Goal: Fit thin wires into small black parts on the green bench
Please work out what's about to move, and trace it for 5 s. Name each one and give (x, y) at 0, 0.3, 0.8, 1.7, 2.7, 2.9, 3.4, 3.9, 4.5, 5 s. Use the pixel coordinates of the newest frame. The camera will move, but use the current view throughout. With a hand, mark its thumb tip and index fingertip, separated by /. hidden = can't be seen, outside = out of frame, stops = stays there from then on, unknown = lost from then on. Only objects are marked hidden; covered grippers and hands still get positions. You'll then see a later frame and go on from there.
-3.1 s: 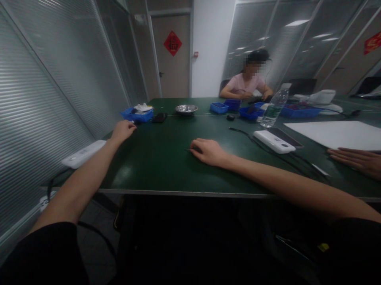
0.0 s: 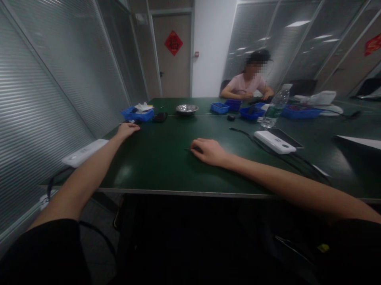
small black part: (139, 130) (144, 130) (182, 147) (186, 150) (186, 149) (180, 144) hidden hidden hidden hidden
small black part: hidden hidden hidden hidden hidden hidden hidden (162, 134) (185, 149) (184, 149)
left hand: (141, 130)/(139, 128) (144, 131)/(143, 128) (179, 147)/(183, 144) (183, 151)/(185, 149) (183, 152)/(187, 150) (178, 145)/(181, 142) (143, 130)/(144, 127) (162, 134)/(164, 133) (183, 150)/(186, 148) (181, 150)/(185, 148)

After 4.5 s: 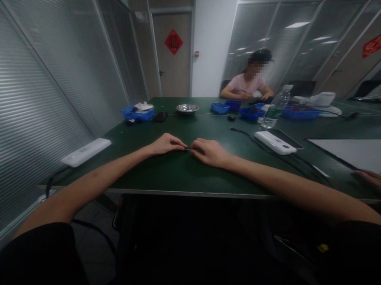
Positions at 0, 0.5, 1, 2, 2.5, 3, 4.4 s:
small black part: hidden hidden hidden hidden (140, 130) (185, 149) (183, 147)
left hand: (184, 150)/(187, 148) (182, 150)/(186, 148) (185, 154)/(191, 149) (143, 130)/(141, 128) (143, 132)/(142, 129) (184, 150)/(186, 148) (181, 148)/(184, 145)

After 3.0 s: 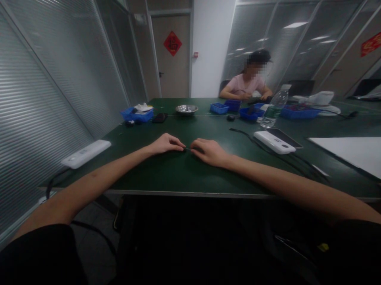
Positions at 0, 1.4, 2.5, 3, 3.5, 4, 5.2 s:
small black part: hidden hidden (144, 130) (186, 148) (187, 149) (186, 150) hidden
left hand: (183, 151)/(185, 148) (181, 148)/(183, 146) (145, 131)/(146, 129) (185, 149)/(189, 148) (185, 151)/(188, 148) (185, 151)/(185, 150) (138, 131)/(139, 130)

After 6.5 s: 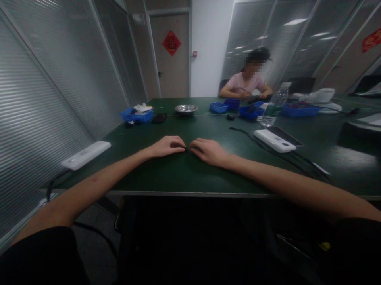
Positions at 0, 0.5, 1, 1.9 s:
small black part: (186, 149) (157, 132) hidden hidden
left hand: (184, 151)/(187, 149) (156, 133)/(157, 132) (135, 131)/(136, 130) (183, 152)/(189, 147)

